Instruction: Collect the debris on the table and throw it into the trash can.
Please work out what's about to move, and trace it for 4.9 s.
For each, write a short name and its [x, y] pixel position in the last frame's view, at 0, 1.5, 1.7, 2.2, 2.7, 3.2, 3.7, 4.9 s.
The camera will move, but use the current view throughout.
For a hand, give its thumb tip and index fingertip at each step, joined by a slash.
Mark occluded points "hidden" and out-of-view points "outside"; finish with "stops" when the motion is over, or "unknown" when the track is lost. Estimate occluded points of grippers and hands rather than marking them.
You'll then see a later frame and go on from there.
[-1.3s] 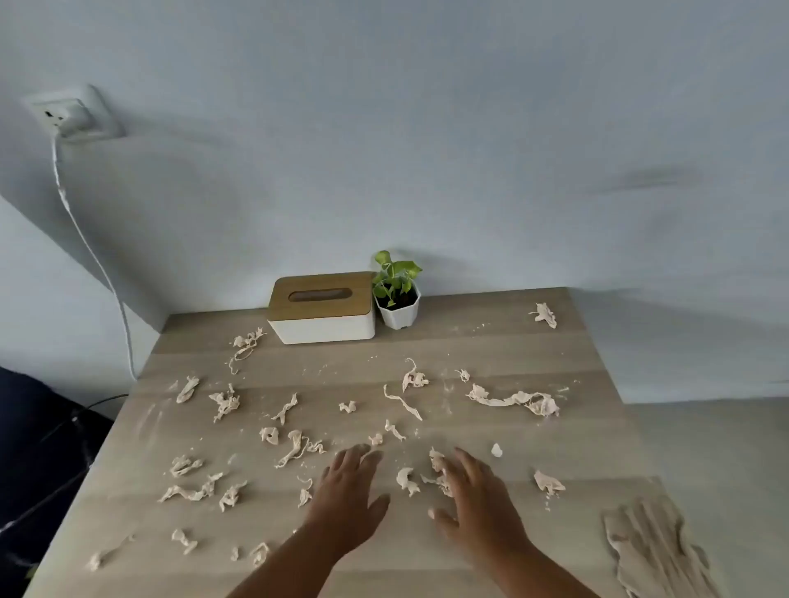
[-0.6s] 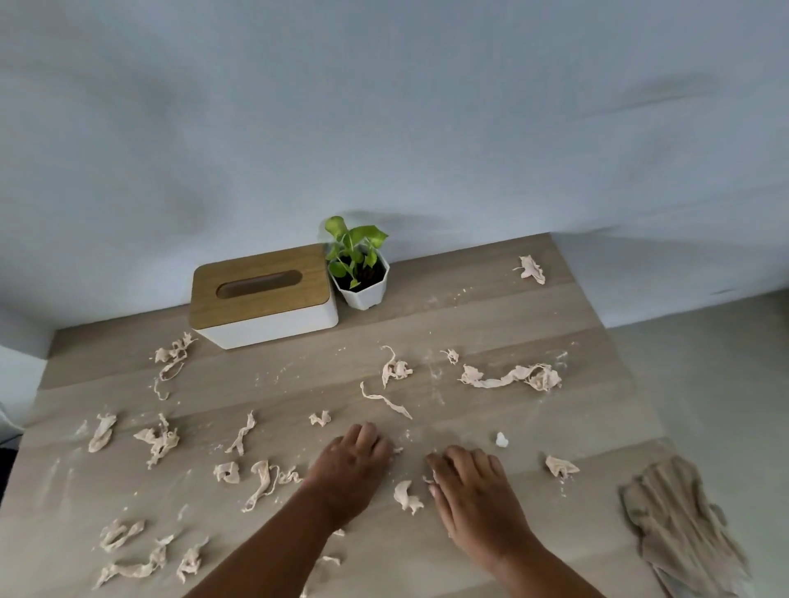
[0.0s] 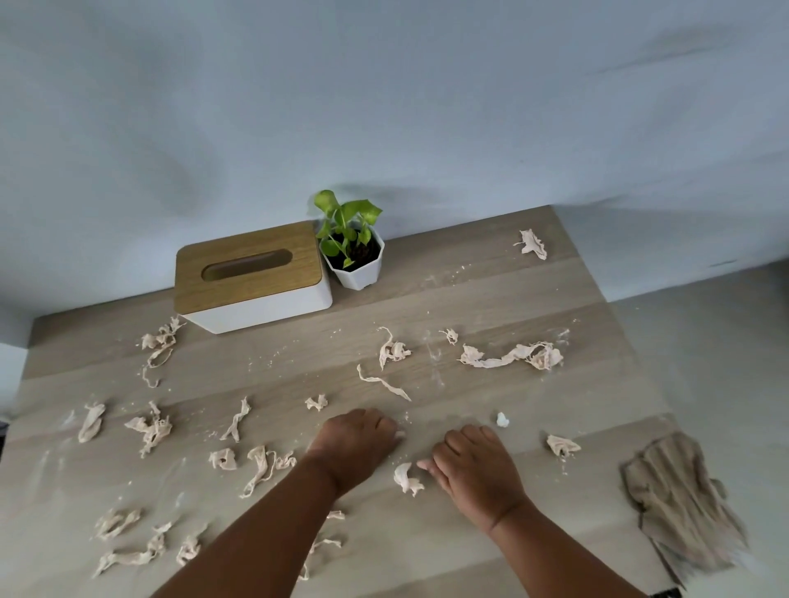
left hand: [398, 433]/[379, 439] [423, 485]/[396, 494] [420, 477]/[396, 478] [427, 496]/[407, 452] [415, 482]/[408, 460] [412, 464]/[407, 444] [412, 454]/[410, 440] [402, 396]/[375, 382]
right hand: [424, 456]/[448, 466] [488, 490]/[489, 485] [481, 504]/[483, 494] [446, 495]/[465, 470] [473, 527]/[486, 514] [563, 504]/[555, 466] [583, 490]/[584, 489] [470, 420]/[498, 418]

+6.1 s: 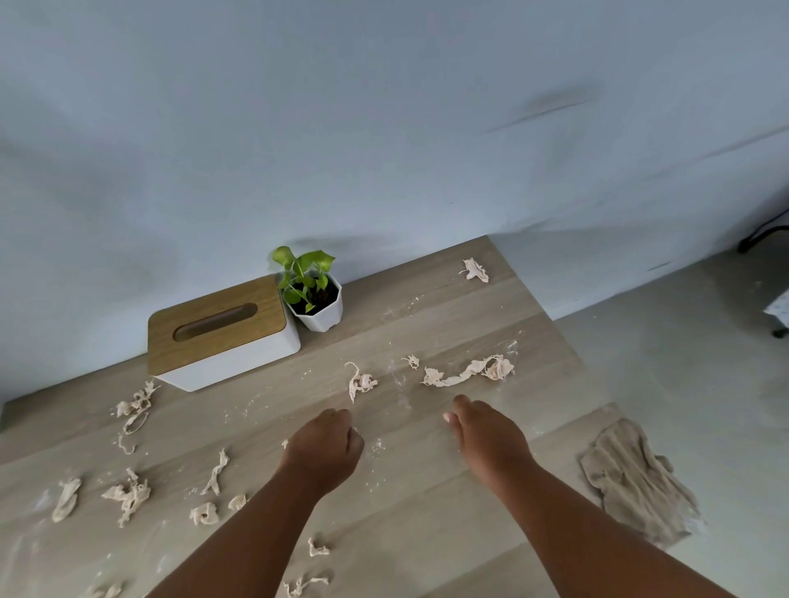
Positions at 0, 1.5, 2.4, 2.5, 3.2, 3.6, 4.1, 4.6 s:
long twisted paper scrap: [472, 370] [471, 364] [492, 352] [496, 351] [508, 314] hidden hidden hidden
small beige paper scrap: [412, 361] [412, 361] [412, 361] [412, 361] [426, 371] [427, 369] [416, 348] hidden
left hand: [351, 429]/[343, 438] [372, 375]/[353, 371] [357, 383]/[373, 362] [373, 377]/[383, 363] [439, 366]/[411, 355] [426, 360]/[417, 361] [412, 348]/[411, 344] [411, 346]/[409, 356]
right hand: [449, 410]/[458, 408] [442, 377]/[491, 361] [514, 363]/[506, 351] [514, 361]/[509, 350] [511, 311]/[517, 317] [494, 282]/[503, 286] [464, 272]/[479, 263] [487, 275]/[485, 271]

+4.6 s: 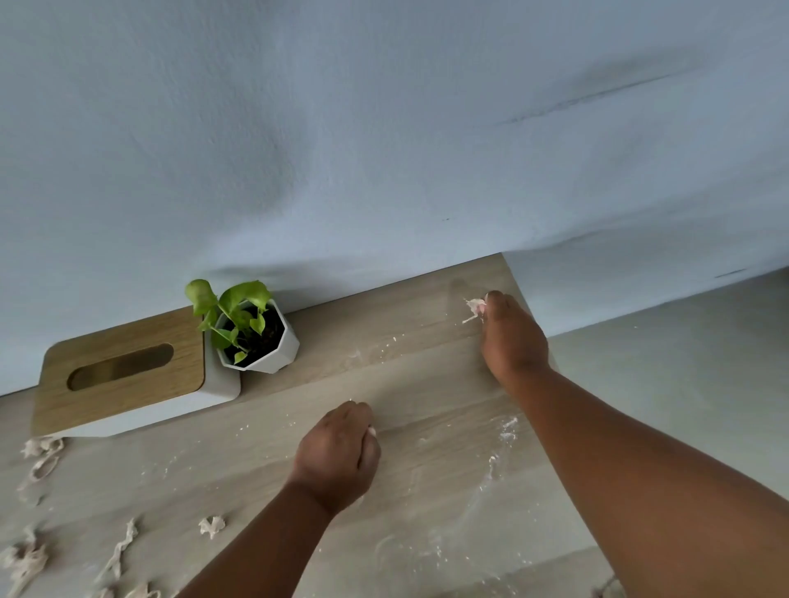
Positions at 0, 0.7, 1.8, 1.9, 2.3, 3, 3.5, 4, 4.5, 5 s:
handful of beige paper scraps: hidden [487, 351] [307, 520] [280, 527] [255, 525] [217, 522] [213, 545] hidden hidden hidden
left hand: [365, 429]/[362, 439] [318, 449]/[321, 463] outside outside outside outside outside outside outside outside
right hand: [492, 317]/[491, 309] [493, 354]/[491, 358] [317, 544]/[307, 526] [289, 550]/[280, 532] [206, 568]/[217, 529] [234, 534]/[224, 524] [217, 561]/[212, 562] outside outside outside

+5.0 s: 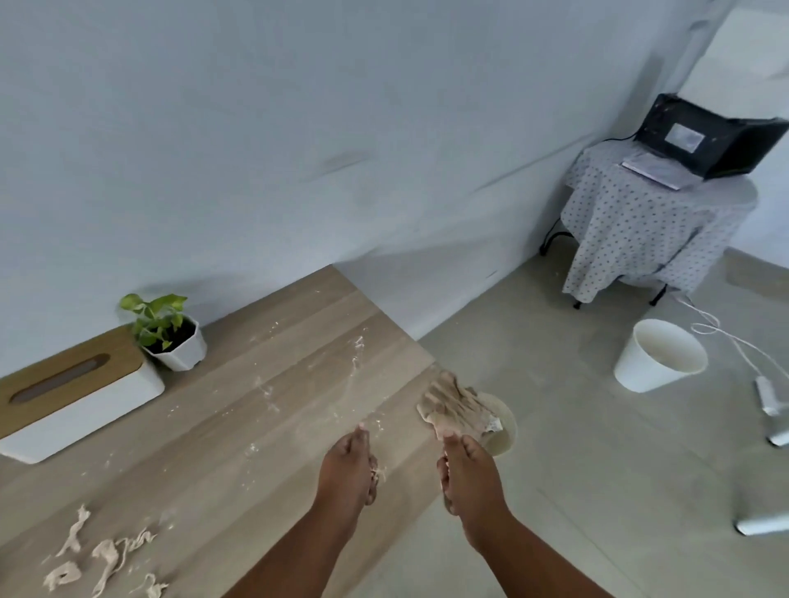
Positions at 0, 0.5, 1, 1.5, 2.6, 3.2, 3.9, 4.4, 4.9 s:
handful of beige paper scraps: [374, 470] [506, 447] [578, 413] [562, 370] [526, 381] [494, 404] [495, 393] [495, 393] hidden
handful of beige paper scraps: hidden hidden hidden [636, 371] [557, 385] [516, 407] [502, 395] [502, 395] hidden
left hand: [362, 427]/[371, 458] [489, 410]/[499, 436] [562, 387]/[572, 407] [547, 350]/[556, 363] [511, 384]/[516, 382] [487, 414]/[487, 406] [479, 409]/[471, 408] [492, 380]/[488, 376] [498, 337]/[497, 333]
right hand: [446, 434]/[443, 459] [569, 419]/[571, 441] [637, 409]/[638, 426] [633, 364]/[630, 378] [554, 389]/[549, 389] [514, 408]/[511, 408] [504, 408]/[505, 406] [525, 378]/[522, 375] [529, 338]/[522, 334]

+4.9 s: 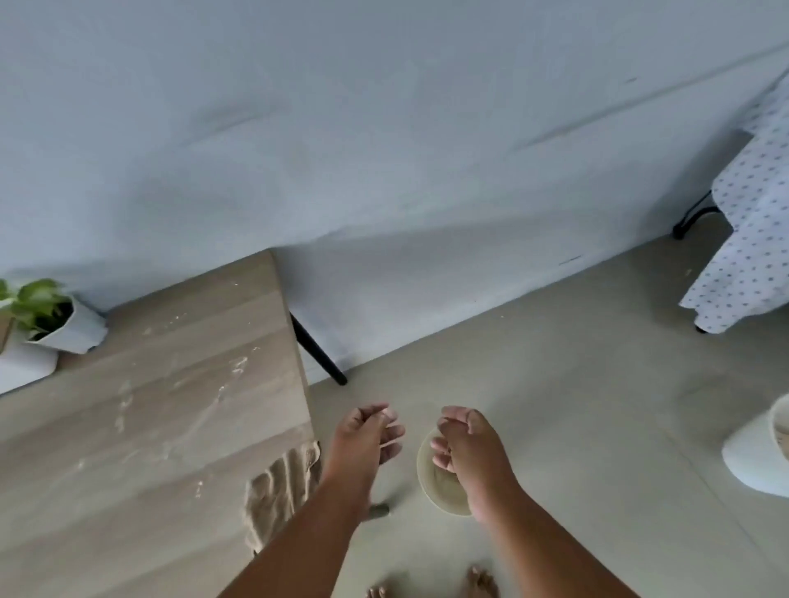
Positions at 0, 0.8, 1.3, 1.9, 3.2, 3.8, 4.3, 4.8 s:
left hand: [386, 419]/[389, 412] outside outside outside outside outside outside outside
right hand: [445, 429]/[439, 418] [105, 576]/[99, 574] outside outside outside outside outside outside

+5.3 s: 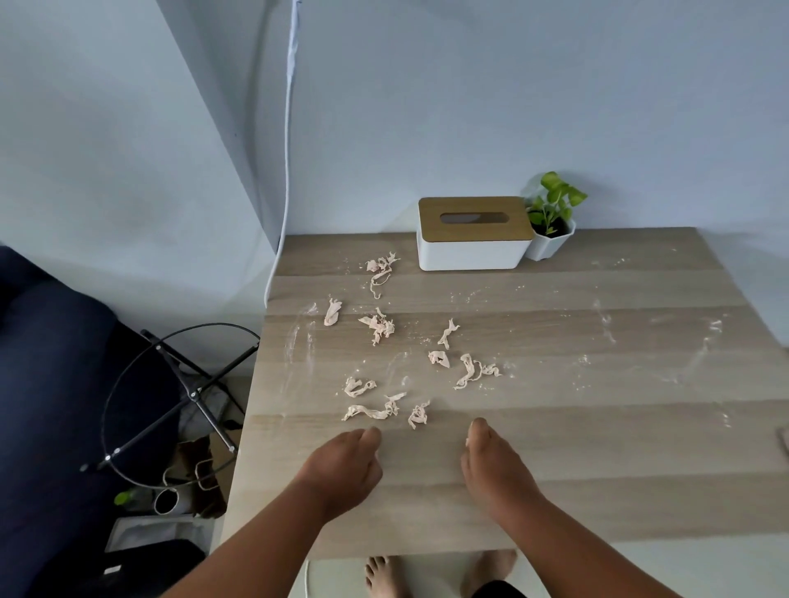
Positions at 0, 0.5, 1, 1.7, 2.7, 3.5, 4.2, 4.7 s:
long twisted paper scrap: [374, 411] [374, 411] [390, 407] hidden hidden hidden hidden hidden
left hand: [372, 454]/[367, 452] [367, 422]/[365, 425] [388, 412]/[391, 386] [382, 418]/[386, 407] [357, 377]/[339, 395] [365, 380]/[354, 379] [377, 372]/[373, 379] [372, 336]/[374, 336]
right hand: [470, 444]/[471, 438] [455, 421]/[460, 424] [419, 412]/[434, 405] [456, 440]/[443, 420] [502, 378]/[497, 374] [484, 398]/[490, 379] [486, 356]/[492, 364] [472, 342]/[471, 347]

